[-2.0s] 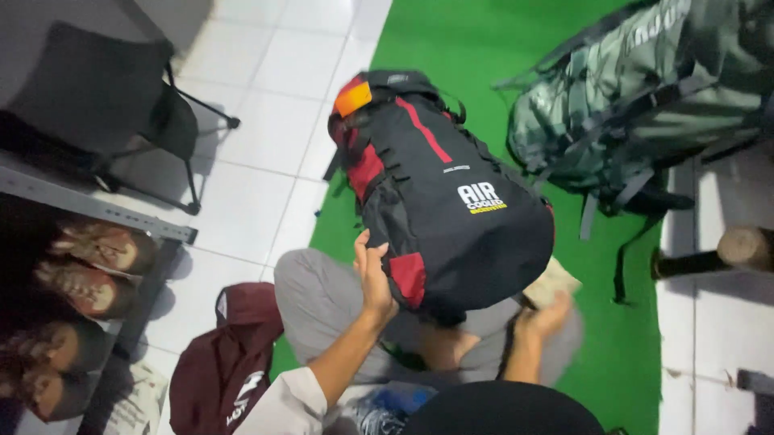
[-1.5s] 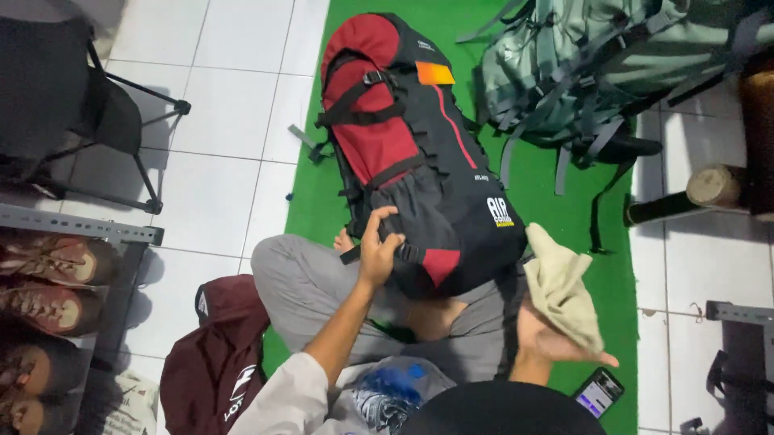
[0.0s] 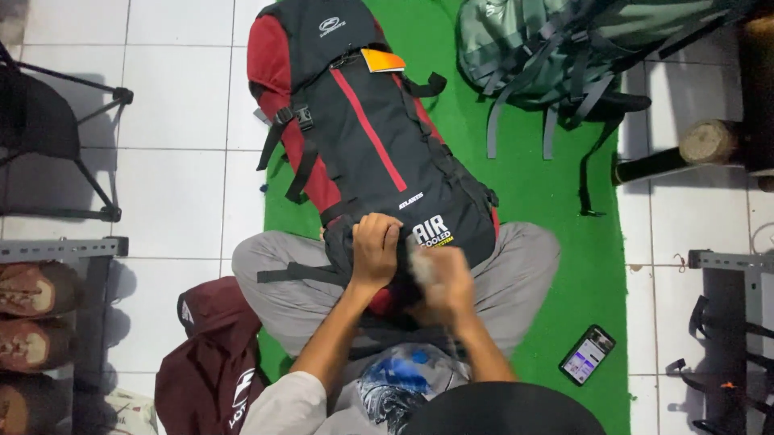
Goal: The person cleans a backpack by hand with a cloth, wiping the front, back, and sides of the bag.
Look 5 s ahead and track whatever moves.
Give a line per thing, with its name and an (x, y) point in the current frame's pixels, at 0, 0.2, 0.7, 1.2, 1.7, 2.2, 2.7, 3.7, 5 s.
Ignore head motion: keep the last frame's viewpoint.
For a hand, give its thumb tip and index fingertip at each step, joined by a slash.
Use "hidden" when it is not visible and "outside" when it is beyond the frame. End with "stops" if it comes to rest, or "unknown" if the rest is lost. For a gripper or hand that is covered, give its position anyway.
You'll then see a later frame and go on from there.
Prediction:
black and red backpack: (369, 151) (365, 148) (351, 147) (360, 152) (353, 158) (355, 156) (360, 158) (380, 161) (318, 138)
beige cloth: (420, 263) (477, 217) (389, 260) (372, 270) (434, 219) (413, 242) (381, 286) (417, 289) (433, 238)
left hand: (396, 224)/(402, 228) (391, 224)/(403, 230) (337, 231)/(364, 236) (332, 244)/(359, 240) (349, 236)/(368, 240) (346, 230)/(365, 236) (358, 225)/(367, 237) (398, 307)/(352, 267) (372, 189)/(366, 165)
right hand: (427, 274)/(424, 246) (470, 227)/(472, 214) (393, 266)/(386, 257) (385, 273)/(378, 272) (437, 233)/(433, 212) (418, 248)/(415, 241) (389, 298)/(384, 287) (413, 295)/(414, 283) (434, 237)/(447, 225)

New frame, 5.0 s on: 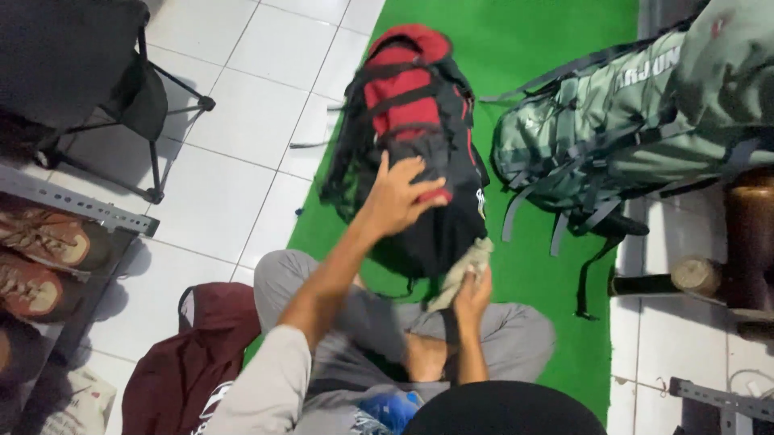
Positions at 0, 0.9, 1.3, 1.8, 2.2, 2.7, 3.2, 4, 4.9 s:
black and red backpack: (411, 151) (431, 127) (423, 125) (412, 123) (417, 122) (421, 124) (415, 130) (423, 126) (422, 151)
beige cloth: (463, 271) (405, 267) (439, 175) (410, 230) (384, 228) (461, 260) (386, 267) (450, 272) (423, 272)
left hand: (440, 202)/(441, 182) (446, 168)/(443, 157) (443, 155)/(442, 145) (451, 165)/(441, 155) (439, 181)/(429, 170) (412, 183)/(405, 167) (428, 178)/(416, 185) (423, 185)/(404, 199) (397, 177)/(370, 187)
right hand: (466, 268)/(477, 263) (410, 285)/(405, 264) (433, 207)/(442, 177) (412, 257)/(413, 237) (384, 241)/(382, 234) (472, 257)/(484, 251) (382, 284)/(387, 266) (460, 270)/(455, 268) (415, 251)/(416, 261)

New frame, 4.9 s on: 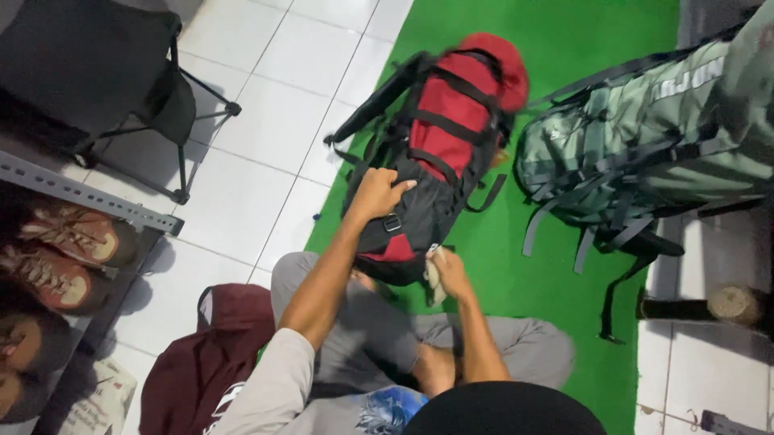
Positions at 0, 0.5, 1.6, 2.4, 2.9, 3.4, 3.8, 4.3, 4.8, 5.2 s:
black and red backpack: (435, 157) (444, 154) (452, 162) (450, 157) (458, 160) (463, 162) (465, 170) (457, 167) (449, 158) (435, 165)
beige cloth: (434, 278) (469, 257) (415, 280) (474, 236) (447, 269) (434, 273) (437, 228) (480, 247) (442, 262) (480, 279)
left hand: (410, 183)/(383, 193) (410, 209)/(397, 173) (396, 208)/(388, 219) (416, 201)/(394, 209) (413, 200)/(393, 216) (420, 214)/(405, 224) (412, 250)/(422, 224) (411, 242)/(411, 231) (414, 240)/(400, 236) (443, 277)/(445, 259)
right hand: (427, 257)/(428, 266) (462, 257)/(473, 243) (417, 290)/(411, 282) (467, 242)/(470, 234) (454, 265)/(447, 267) (423, 285)/(432, 274) (434, 242)/(437, 226) (482, 256)/(475, 250) (458, 266)/(461, 263) (497, 282)/(492, 268)

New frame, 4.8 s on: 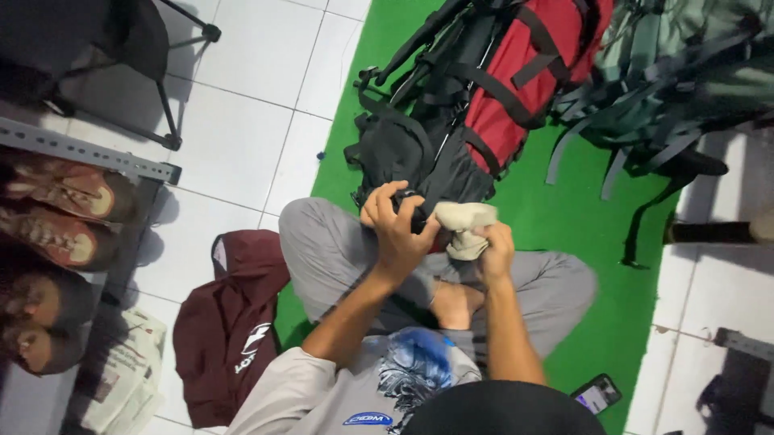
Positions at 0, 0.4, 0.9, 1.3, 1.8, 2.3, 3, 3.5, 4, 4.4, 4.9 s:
black and red backpack: (478, 115) (462, 123) (462, 123) (478, 125) (498, 133) (495, 128) (494, 127) (483, 131) (474, 133) (472, 130) (486, 134)
beige cloth: (464, 227) (503, 240) (445, 194) (465, 220) (479, 228) (483, 235) (474, 218) (499, 249) (444, 234) (477, 228) (398, 278)
left hand: (437, 212)/(422, 207) (468, 249)/(471, 230) (481, 285)/(469, 271) (447, 232)/(439, 216) (452, 223)/(444, 226) (463, 220)/(443, 223) (458, 243)/(447, 226) (431, 243)/(449, 225) (434, 250)/(415, 233) (405, 252)/(397, 241) (393, 236)/(401, 244)
right hand: (481, 232)/(485, 227) (522, 244)/(515, 229) (437, 204)/(442, 177) (448, 238)/(465, 214) (471, 250)/(488, 220) (472, 258)/(479, 248) (461, 242)/(474, 213) (496, 271)/(492, 266) (444, 243)/(433, 231) (472, 245)/(469, 250) (392, 298)/(395, 273)

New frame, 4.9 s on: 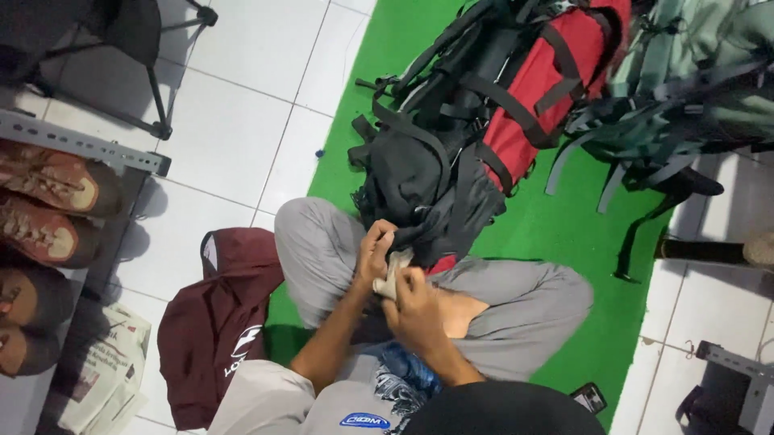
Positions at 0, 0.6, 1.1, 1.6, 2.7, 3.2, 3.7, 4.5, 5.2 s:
black and red backpack: (486, 127) (473, 127) (473, 121) (472, 126) (473, 118) (478, 114) (474, 113) (474, 102) (460, 102)
beige cloth: (393, 275) (447, 238) (415, 258) (408, 254) (493, 193) (390, 265) (447, 207) (448, 170) (411, 205)
left hand: (388, 232)/(396, 240) (413, 229)/(410, 243) (406, 225)/(403, 244) (407, 227)/(405, 243) (393, 209)/(388, 229) (389, 209)/(384, 227) (376, 198)/(383, 199) (419, 170)/(391, 149) (394, 157)/(379, 146)
right hand: (387, 296)/(390, 271) (441, 252)/(442, 242) (418, 269)/(409, 250) (406, 265)/(399, 243) (496, 191)/(497, 177) (385, 278)/(391, 262) (436, 226)/(434, 222) (428, 186)/(439, 178) (395, 219)/(401, 209)

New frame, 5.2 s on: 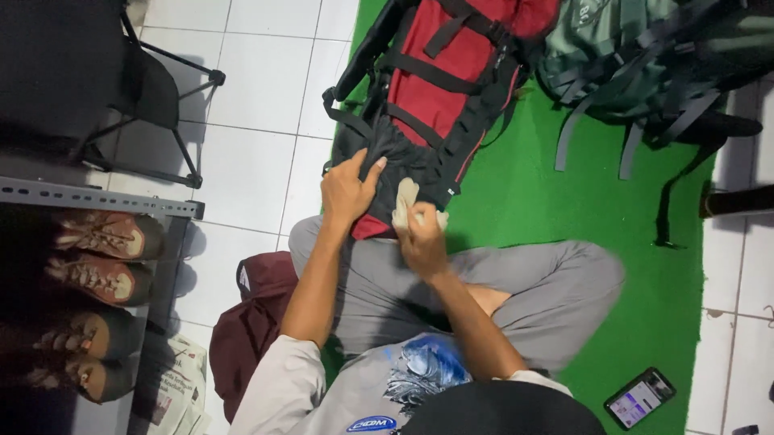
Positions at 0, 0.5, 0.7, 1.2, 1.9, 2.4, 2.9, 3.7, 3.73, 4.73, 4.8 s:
black and red backpack: (435, 97) (401, 95) (386, 99) (380, 89) (378, 86) (410, 95) (405, 100) (407, 98) (410, 100) (406, 82) (409, 82)
beige cloth: (409, 205) (382, 185) (393, 199) (355, 184) (419, 212) (493, 166) (488, 156) (465, 185) (465, 189) (465, 48) (468, 56)
left hand: (381, 163)/(367, 154) (325, 141)/(324, 146) (309, 139)/(301, 141) (301, 134)/(292, 139) (294, 134)/(287, 140) (350, 155)/(354, 162) (419, 162)/(382, 129) (400, 168)/(374, 136) (400, 170)/(374, 136) (432, 205)/(430, 183) (434, 206)/(431, 187)
right hand: (395, 222)/(400, 211) (381, 201)/(375, 182) (393, 213)/(386, 194) (358, 193)/(346, 180) (400, 188)/(416, 183) (469, 151)/(484, 160) (478, 166)/(486, 156) (448, 196)/(449, 171) (447, 201)/(447, 176) (435, 60)/(434, 38) (436, 75)/(436, 52)

